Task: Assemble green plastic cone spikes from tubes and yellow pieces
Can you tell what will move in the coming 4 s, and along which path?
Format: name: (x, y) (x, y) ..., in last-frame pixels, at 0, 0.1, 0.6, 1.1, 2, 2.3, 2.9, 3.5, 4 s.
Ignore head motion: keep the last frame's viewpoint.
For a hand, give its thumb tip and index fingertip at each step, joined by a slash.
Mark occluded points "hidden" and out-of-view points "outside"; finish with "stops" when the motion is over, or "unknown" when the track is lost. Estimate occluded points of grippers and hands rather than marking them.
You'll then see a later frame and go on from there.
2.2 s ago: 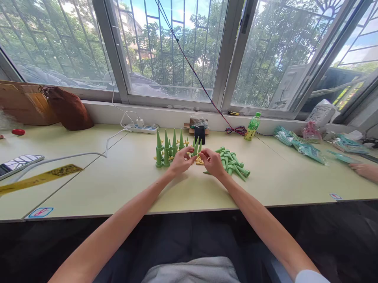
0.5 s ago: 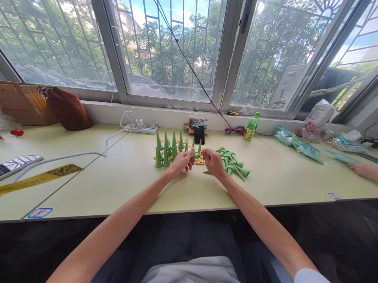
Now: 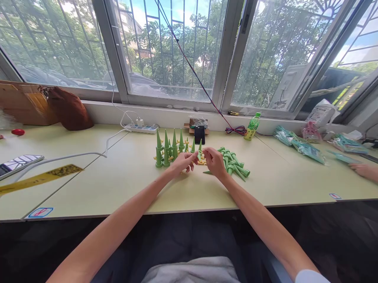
left hand: (200, 151)/(198, 163) (201, 154)/(197, 162) (201, 157)/(196, 154) (196, 146)/(197, 162) (197, 149)/(203, 165) (200, 153)/(199, 160) (201, 157)/(199, 154) (195, 147)/(195, 163) (197, 149)/(199, 170)

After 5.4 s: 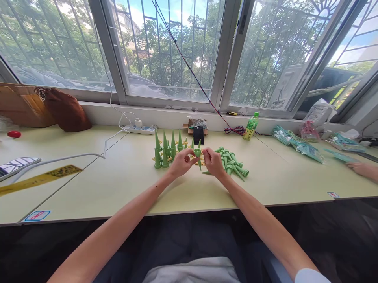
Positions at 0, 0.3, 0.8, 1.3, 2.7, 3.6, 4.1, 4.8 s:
left hand: (202, 158)/(196, 157) (200, 157)/(198, 154) (198, 156)/(197, 153) (200, 160)/(198, 151) (200, 157)/(197, 149) (200, 160)/(199, 150) (200, 159)/(198, 155) (195, 152)/(194, 152)

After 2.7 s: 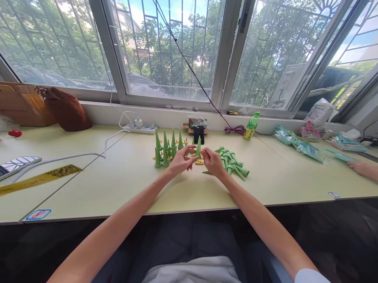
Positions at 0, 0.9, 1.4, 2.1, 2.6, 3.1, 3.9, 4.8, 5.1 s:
left hand: (200, 157)/(197, 149) (200, 159)/(199, 150) (200, 159)/(198, 155) (195, 151)/(194, 151) (198, 149)/(199, 166) (200, 153)/(200, 164) (202, 161)/(196, 161) (199, 150)/(200, 166) (198, 149)/(202, 165)

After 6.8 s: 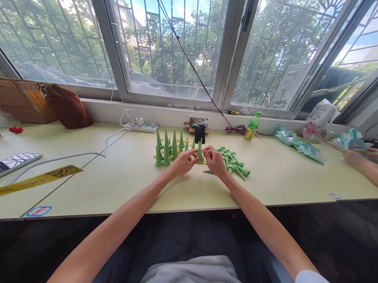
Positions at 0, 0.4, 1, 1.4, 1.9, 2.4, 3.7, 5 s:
left hand: (201, 159)/(201, 155) (198, 148)/(198, 152) (200, 150)/(202, 167) (201, 155)/(197, 166) (203, 160)/(196, 165) (203, 161)/(198, 163) (199, 148)/(199, 165) (203, 159)/(196, 164)

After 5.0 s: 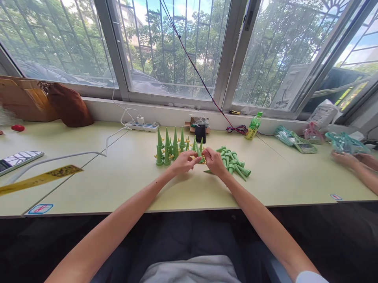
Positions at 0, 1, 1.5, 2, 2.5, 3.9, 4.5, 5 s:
left hand: (204, 159)/(197, 163) (202, 162)/(199, 164) (202, 159)/(201, 158) (198, 148)/(202, 166) (200, 149)/(203, 167) (205, 160)/(199, 170) stops

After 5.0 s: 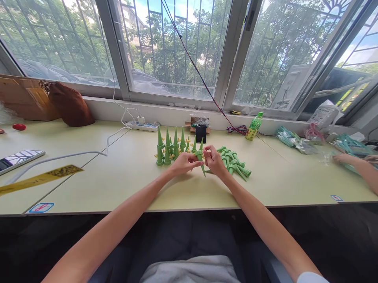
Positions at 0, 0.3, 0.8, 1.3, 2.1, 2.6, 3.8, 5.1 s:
green plastic cone spike: (201, 160) (200, 160) (200, 159) (200, 156) (201, 156) (199, 159) (201, 151) (202, 158)
left hand: (205, 163)/(197, 169) (205, 164)/(199, 167) (205, 162)/(199, 167) (204, 162)/(200, 164) (199, 148)/(197, 161) (202, 153)/(200, 161) (203, 159)/(201, 158) (203, 154)/(198, 166)

